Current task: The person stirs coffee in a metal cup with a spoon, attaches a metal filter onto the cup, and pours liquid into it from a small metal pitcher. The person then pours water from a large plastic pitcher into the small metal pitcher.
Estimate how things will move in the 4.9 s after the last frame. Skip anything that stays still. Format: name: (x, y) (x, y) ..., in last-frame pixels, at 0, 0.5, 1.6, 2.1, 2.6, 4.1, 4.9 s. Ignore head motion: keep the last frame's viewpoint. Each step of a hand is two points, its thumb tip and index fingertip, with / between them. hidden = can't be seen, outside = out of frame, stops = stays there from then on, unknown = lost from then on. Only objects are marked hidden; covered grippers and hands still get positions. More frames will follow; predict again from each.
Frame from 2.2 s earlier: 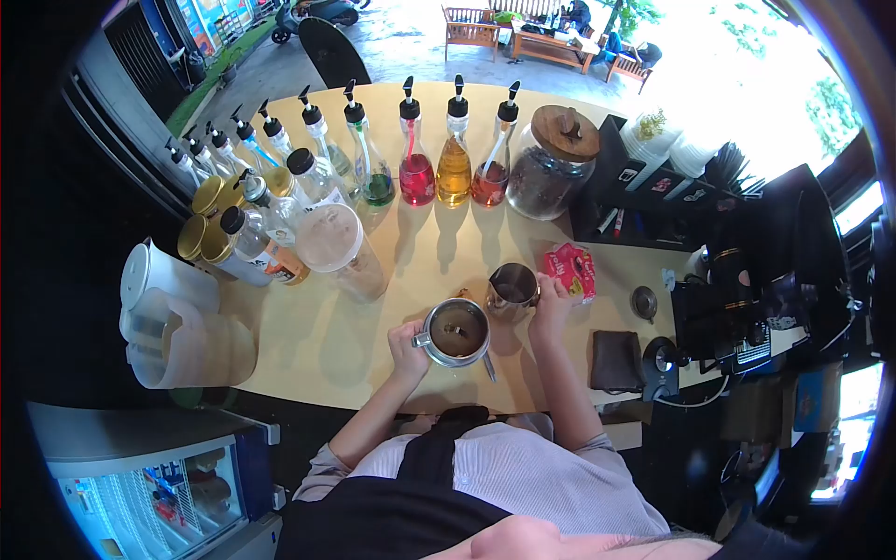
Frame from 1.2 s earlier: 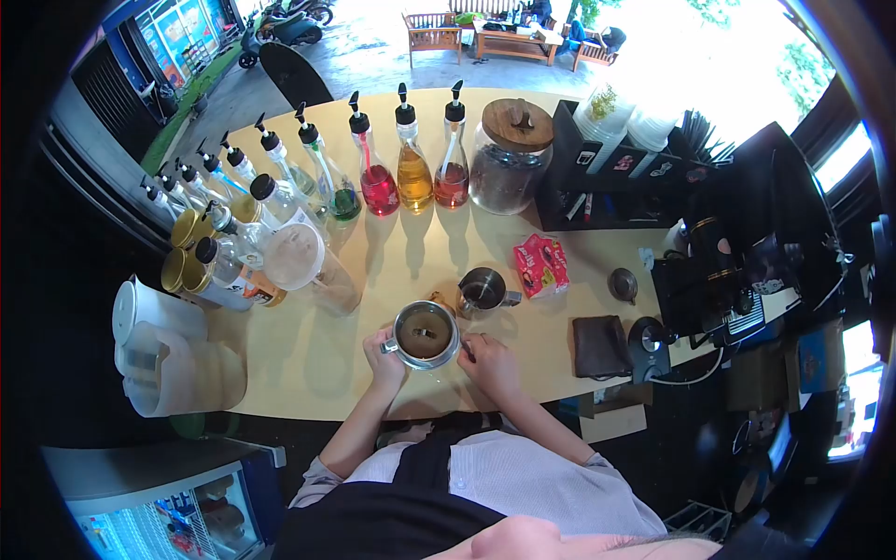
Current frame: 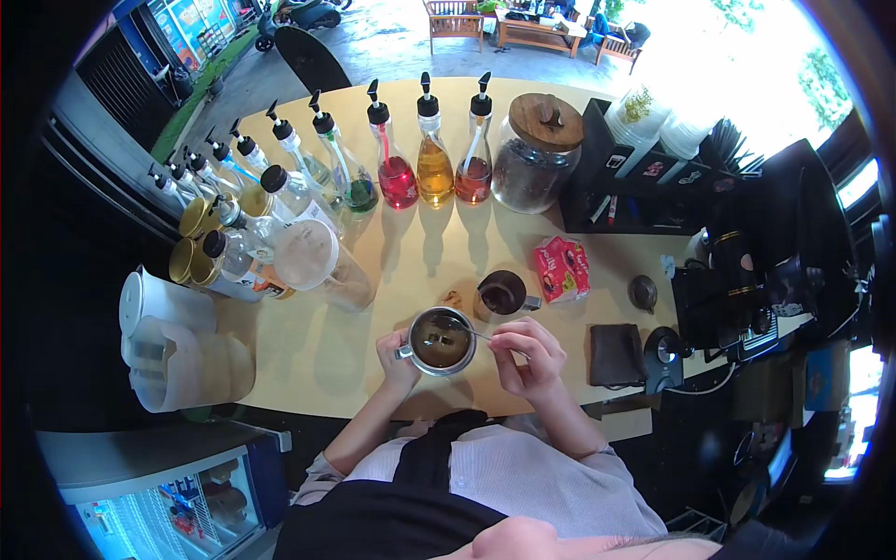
metal spoon: (477, 335) (480, 336) (472, 368) (476, 363) (473, 347) hidden hidden
right hand: (495, 336)/(497, 334) (496, 336)/(499, 335) (477, 377)/(478, 370) (486, 373)/(483, 366) (485, 356)/(483, 352) (483, 362)/(481, 346) (428, 372)/(459, 309)

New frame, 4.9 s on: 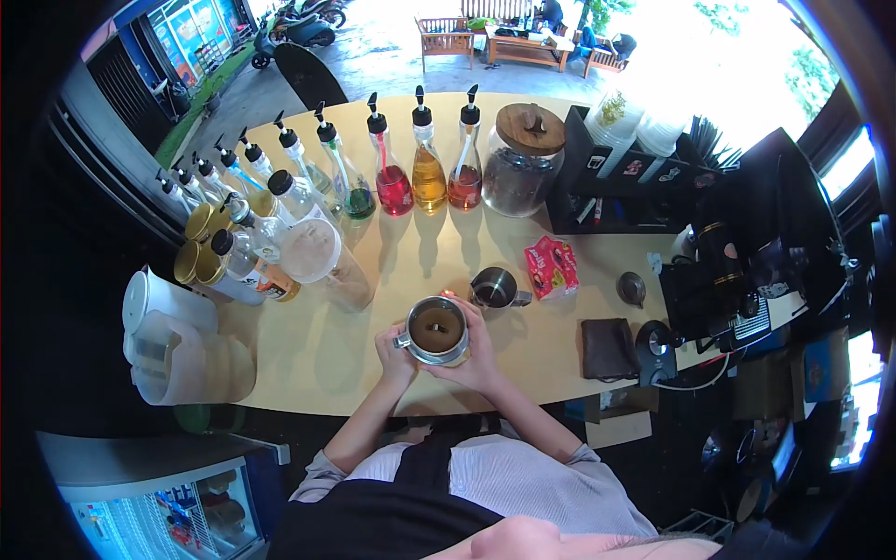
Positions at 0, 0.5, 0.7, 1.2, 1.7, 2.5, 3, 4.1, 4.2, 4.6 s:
left hand: (395, 324)/(418, 326) (390, 323)/(418, 327) (389, 322)/(418, 327) (392, 319)/(415, 330) (402, 315)/(420, 323) (399, 315)/(419, 326) (401, 315)/(421, 323) (392, 322)/(417, 335) (393, 324)/(417, 335) (395, 323)/(405, 341)

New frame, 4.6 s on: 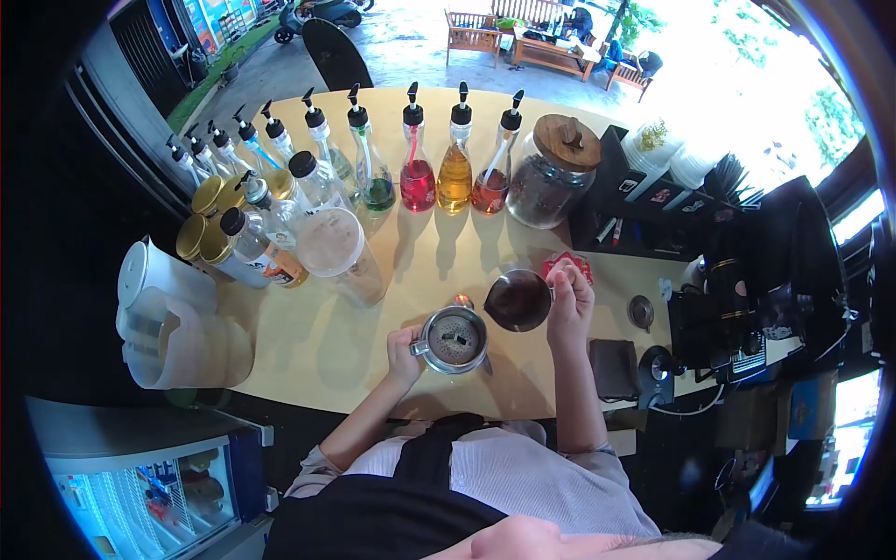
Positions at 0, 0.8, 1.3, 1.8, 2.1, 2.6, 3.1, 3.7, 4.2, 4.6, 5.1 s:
small metal pitcher: (518, 300) (508, 297) (505, 284) (493, 269) (492, 262) (490, 264) (486, 266) (481, 268) (477, 268) (473, 269) (471, 273)
left hand: (410, 325)/(418, 345) (409, 327)/(420, 345) (407, 325)/(427, 343) (408, 326)/(423, 344) (407, 326)/(424, 341) (408, 330)/(431, 333) (406, 330)/(430, 332) (406, 326)/(417, 346) stops
right hand: (557, 267)/(559, 291) (541, 256)/(546, 279) (536, 246)/(544, 268) (508, 254)/(531, 264) (500, 260)/(530, 266) (493, 273)/(524, 277) (487, 279)/(518, 281) (484, 282)/(510, 285) (479, 286)/(503, 288) (475, 290)/(502, 292) (473, 298)/(501, 298)

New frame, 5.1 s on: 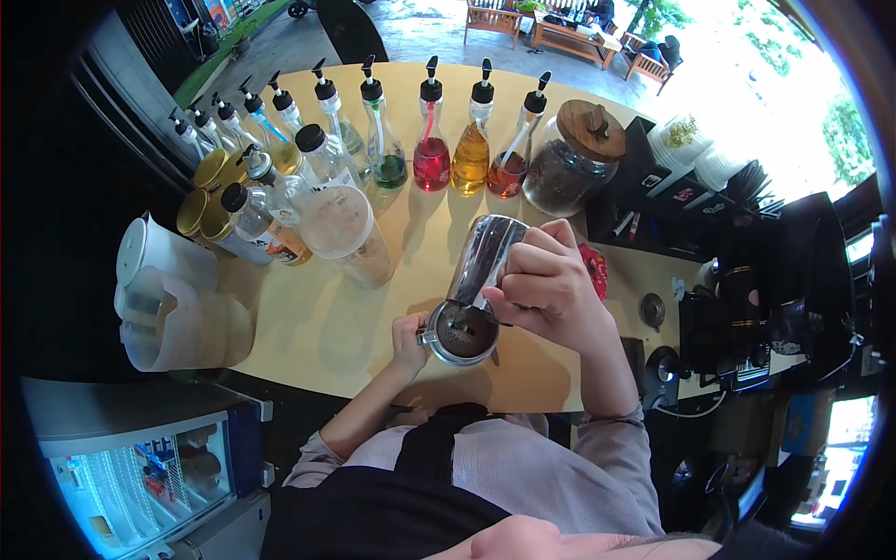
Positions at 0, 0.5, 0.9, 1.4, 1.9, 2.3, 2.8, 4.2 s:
small metal pitcher: (489, 265) (491, 270) (495, 273) (504, 274) (507, 279) (501, 284) (494, 282) (564, 290)
right hand: (490, 293)/(520, 296) (493, 305)/(526, 308) (499, 310)/(532, 313) (507, 309)/(540, 314) (509, 317)/(542, 324) (501, 320)/(539, 332) (505, 334)/(503, 326) (621, 274)/(615, 296)

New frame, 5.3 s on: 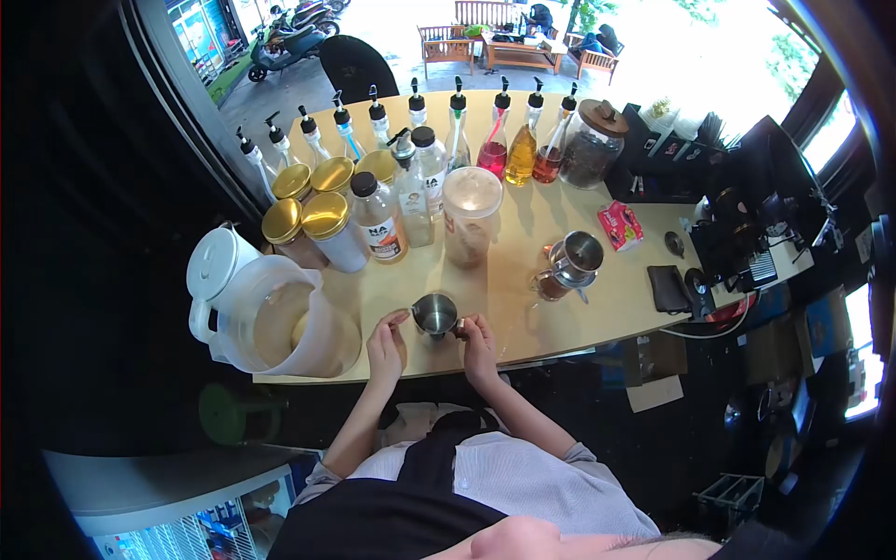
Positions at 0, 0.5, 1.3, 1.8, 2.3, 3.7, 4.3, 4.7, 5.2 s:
large translucent plastic pitcher: (291, 322) (291, 322) (283, 315) (284, 325) (296, 325) (314, 321) stops
left hand: (383, 320)/(402, 312) (347, 384)/(369, 382) (241, 340)/(245, 329) (244, 338)/(242, 333) (217, 349)/(236, 351) (224, 343)/(229, 340) (222, 339)/(230, 338) (216, 336)/(241, 335) (215, 336)/(241, 340)
right hand: (468, 316)/(463, 325) (449, 320)/(460, 313) (304, 378)/(332, 288) (302, 390)/(334, 304) (310, 393)/(338, 308) (323, 387)/(344, 312) (324, 388)/(345, 315) (325, 384)/(345, 313) (323, 387)/(340, 318)

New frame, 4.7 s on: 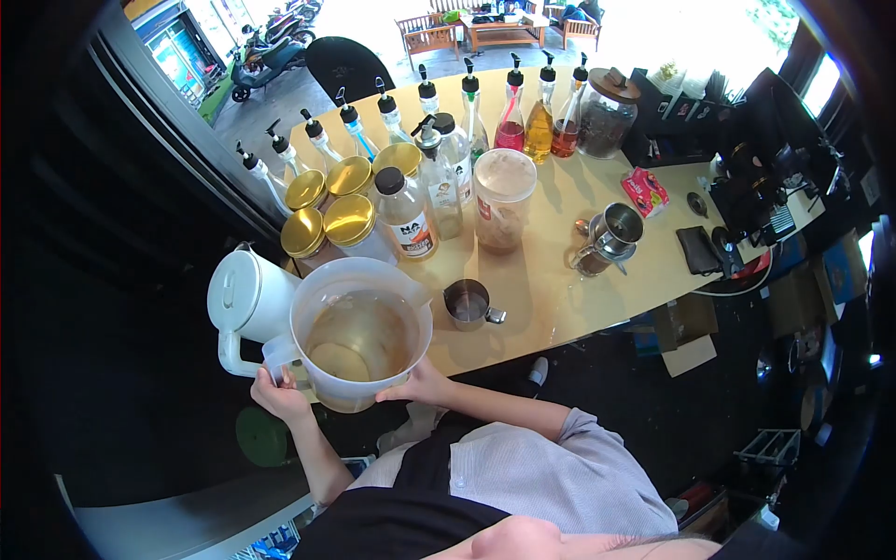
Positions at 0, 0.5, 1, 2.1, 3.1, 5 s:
left hand: (252, 367)/(279, 362) (251, 368)/(280, 367) (256, 360)/(285, 372) (261, 356)/(285, 375) stops

